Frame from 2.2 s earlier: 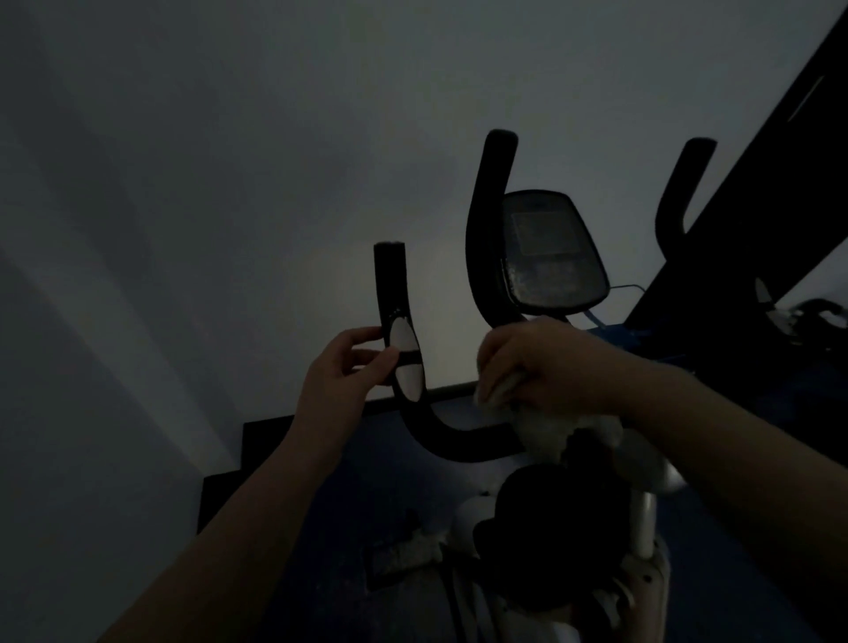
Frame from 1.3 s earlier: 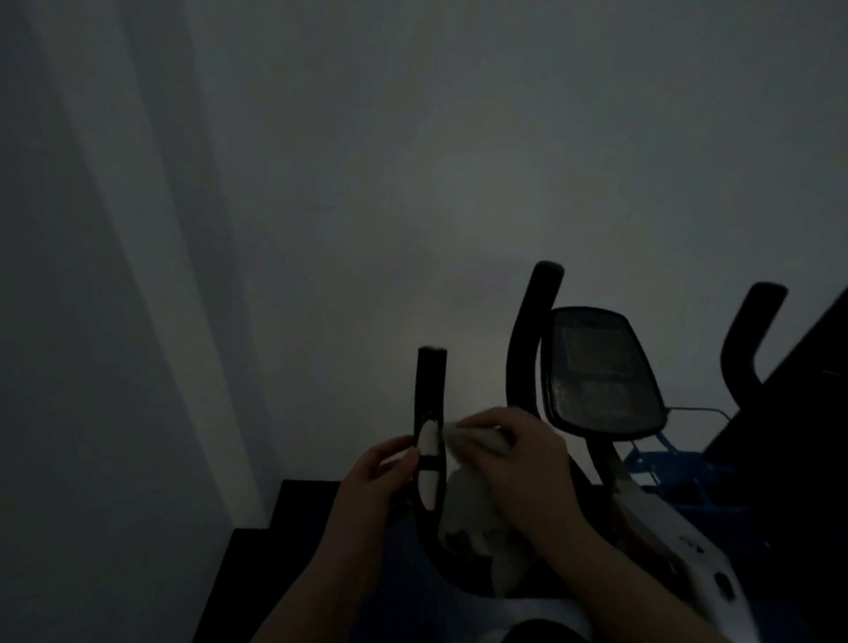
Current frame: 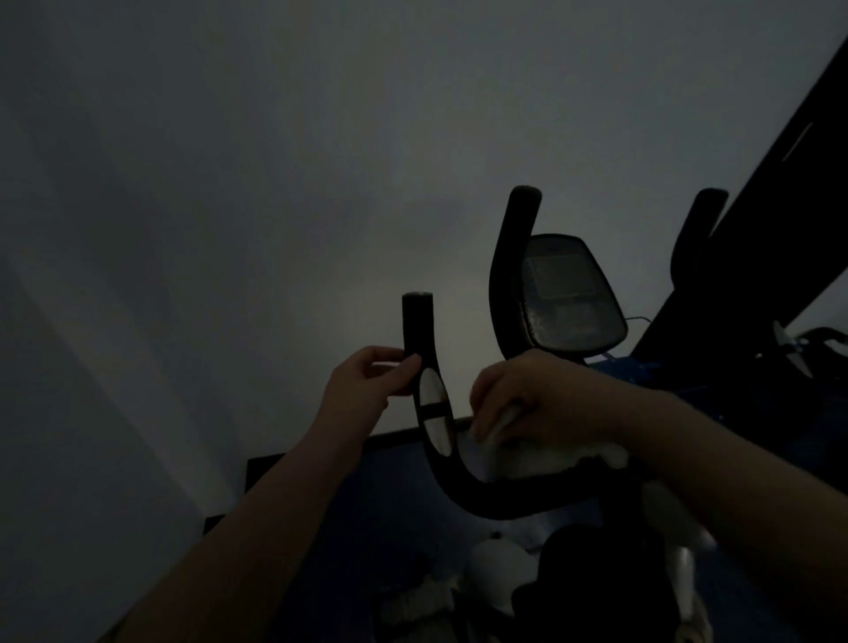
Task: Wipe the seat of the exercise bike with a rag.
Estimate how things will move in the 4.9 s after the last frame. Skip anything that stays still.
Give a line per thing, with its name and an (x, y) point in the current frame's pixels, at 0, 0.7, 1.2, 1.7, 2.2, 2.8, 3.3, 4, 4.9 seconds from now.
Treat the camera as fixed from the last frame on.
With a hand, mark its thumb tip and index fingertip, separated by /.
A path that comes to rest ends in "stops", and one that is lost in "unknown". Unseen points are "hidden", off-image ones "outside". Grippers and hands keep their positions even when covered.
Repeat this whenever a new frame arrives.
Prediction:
light grey rag: (527, 448) (447, 330) (489, 339) (463, 419) (520, 520) (528, 455) (399, 322) (408, 445) (416, 505)
left hand: (419, 356)/(413, 358) (419, 327)/(404, 301) (425, 325)/(407, 306) (415, 325)/(428, 290) (452, 419)/(463, 399) (404, 333)/(414, 303) (410, 281)/(431, 285) (418, 392)/(435, 398) (448, 501)/(479, 500)
right hand: (487, 431)/(468, 429) (398, 287)/(395, 279) (447, 288)/(446, 284) (448, 363)/(446, 349) (475, 468)/(468, 452) (501, 417)/(499, 402) (390, 301)/(400, 297) (416, 411)/(431, 412) (458, 505)/(477, 517)

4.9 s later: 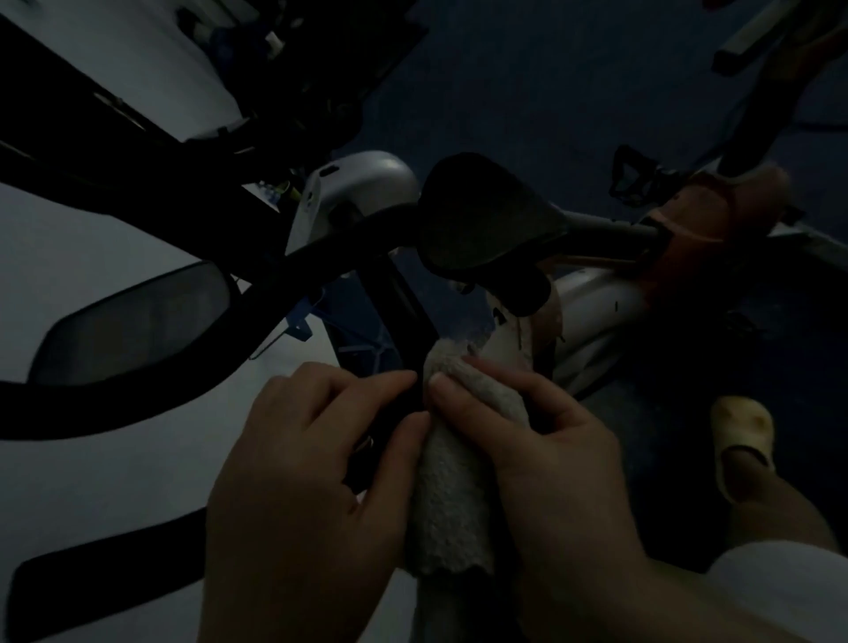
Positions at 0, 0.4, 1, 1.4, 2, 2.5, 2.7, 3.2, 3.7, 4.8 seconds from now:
light grey rag: (457, 471) (469, 411) (453, 436) (610, 362) outside outside outside outside outside outside
right hand: (435, 398)/(444, 368) (428, 308)/(422, 302) (426, 375)/(438, 350) (515, 395)/(525, 341) outside outside outside outside outside outside

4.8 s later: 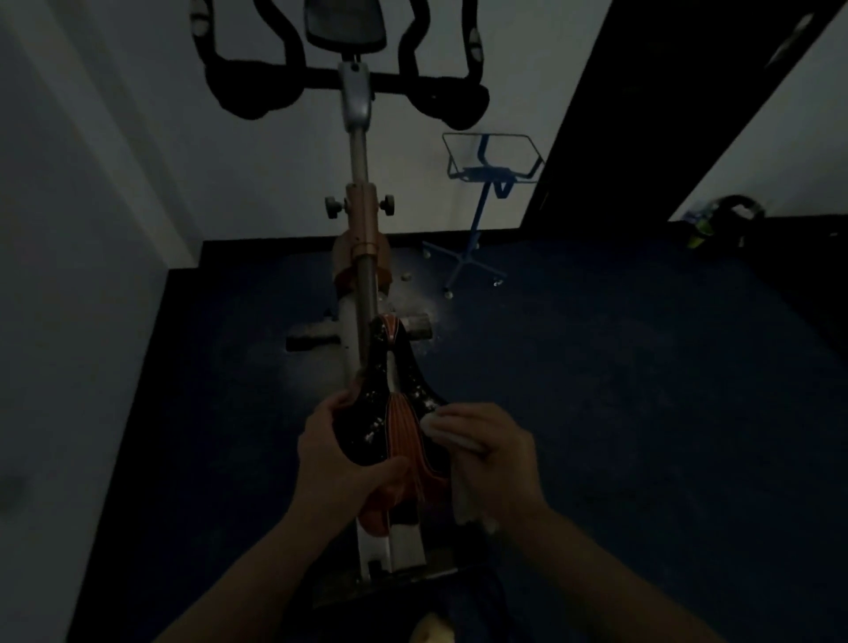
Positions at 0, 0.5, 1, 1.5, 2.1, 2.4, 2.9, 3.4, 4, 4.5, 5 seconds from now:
light grey rag: (454, 453) (451, 455) (460, 441) (442, 406) (420, 372) (424, 376) (406, 343) (409, 320) (387, 346) (372, 373) (381, 387)
left hand: (411, 470)/(356, 395) (415, 464)/(357, 395) (431, 435)/(348, 424) (425, 439)/(346, 413) (425, 440)/(347, 410) (434, 395)/(361, 367) (434, 372)/(380, 354) (419, 400)/(328, 473) (424, 402)/(349, 479) (430, 394)/(348, 485) (432, 405)/(377, 472)
right hand: (436, 436)/(432, 421) (422, 430)/(424, 415) (432, 413)/(422, 407) (417, 392)/(412, 386) (403, 356)/(401, 350) (412, 368)/(405, 361) (398, 342)/(385, 339) (393, 325)/(380, 325) (375, 368)/(365, 372) (361, 403)/(351, 404) (380, 407)/(365, 410)

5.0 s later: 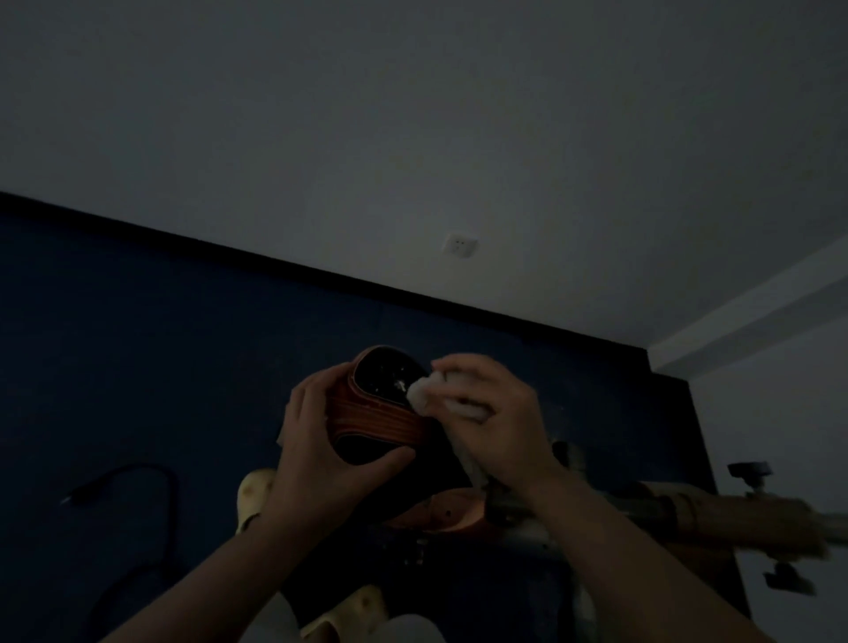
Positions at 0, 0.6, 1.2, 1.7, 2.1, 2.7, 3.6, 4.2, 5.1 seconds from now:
light grey rag: (450, 411) (443, 407) (440, 393) (413, 402) (397, 361) (442, 381) (482, 472) (386, 452) outside
left hand: (410, 460)/(360, 368) (409, 460)/(360, 369) (406, 461)/(349, 371) (381, 469)/(332, 411) (377, 468)/(332, 412) (376, 392)/(382, 360) (413, 356)/(432, 369) (389, 387)/(424, 372) outside
right hand: (427, 404)/(428, 384) (421, 392)/(420, 369) (423, 359)/(427, 360) (394, 387)/(397, 371) (371, 334)/(376, 334) (416, 346)/(423, 383) (491, 459)/(495, 459) (389, 424)/(398, 424) outside

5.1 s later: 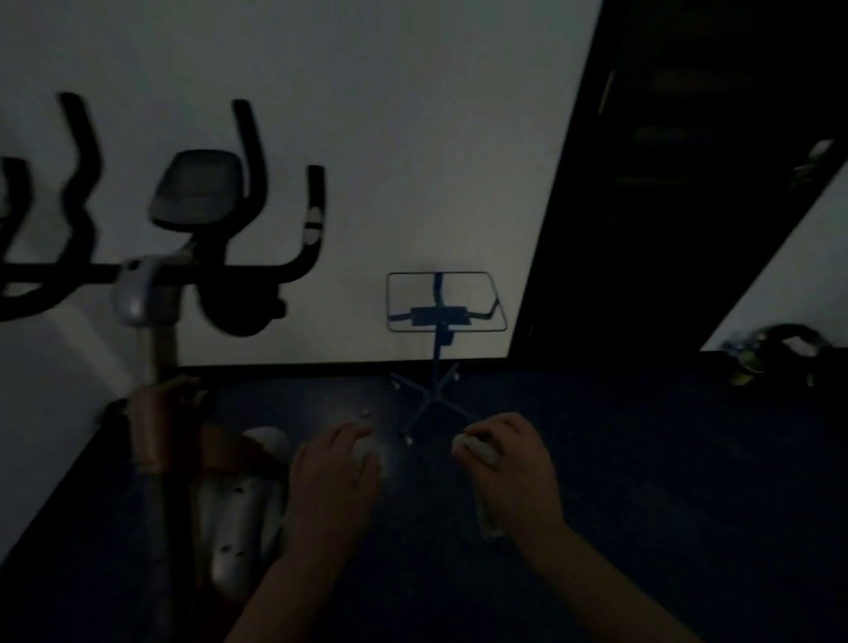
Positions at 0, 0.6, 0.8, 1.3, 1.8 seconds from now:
light grey rag: (480, 471) (511, 321) (489, 304) (468, 305) (443, 307)
left hand: (372, 455)/(369, 437) (440, 304)/(435, 301) (424, 278)/(420, 279) (420, 287)/(417, 287) (415, 291)/(413, 285)
right hand: (456, 448)/(465, 444) (499, 304)/(502, 302) (483, 291)/(483, 287) (464, 295)/(462, 293) (441, 297)/(442, 296)

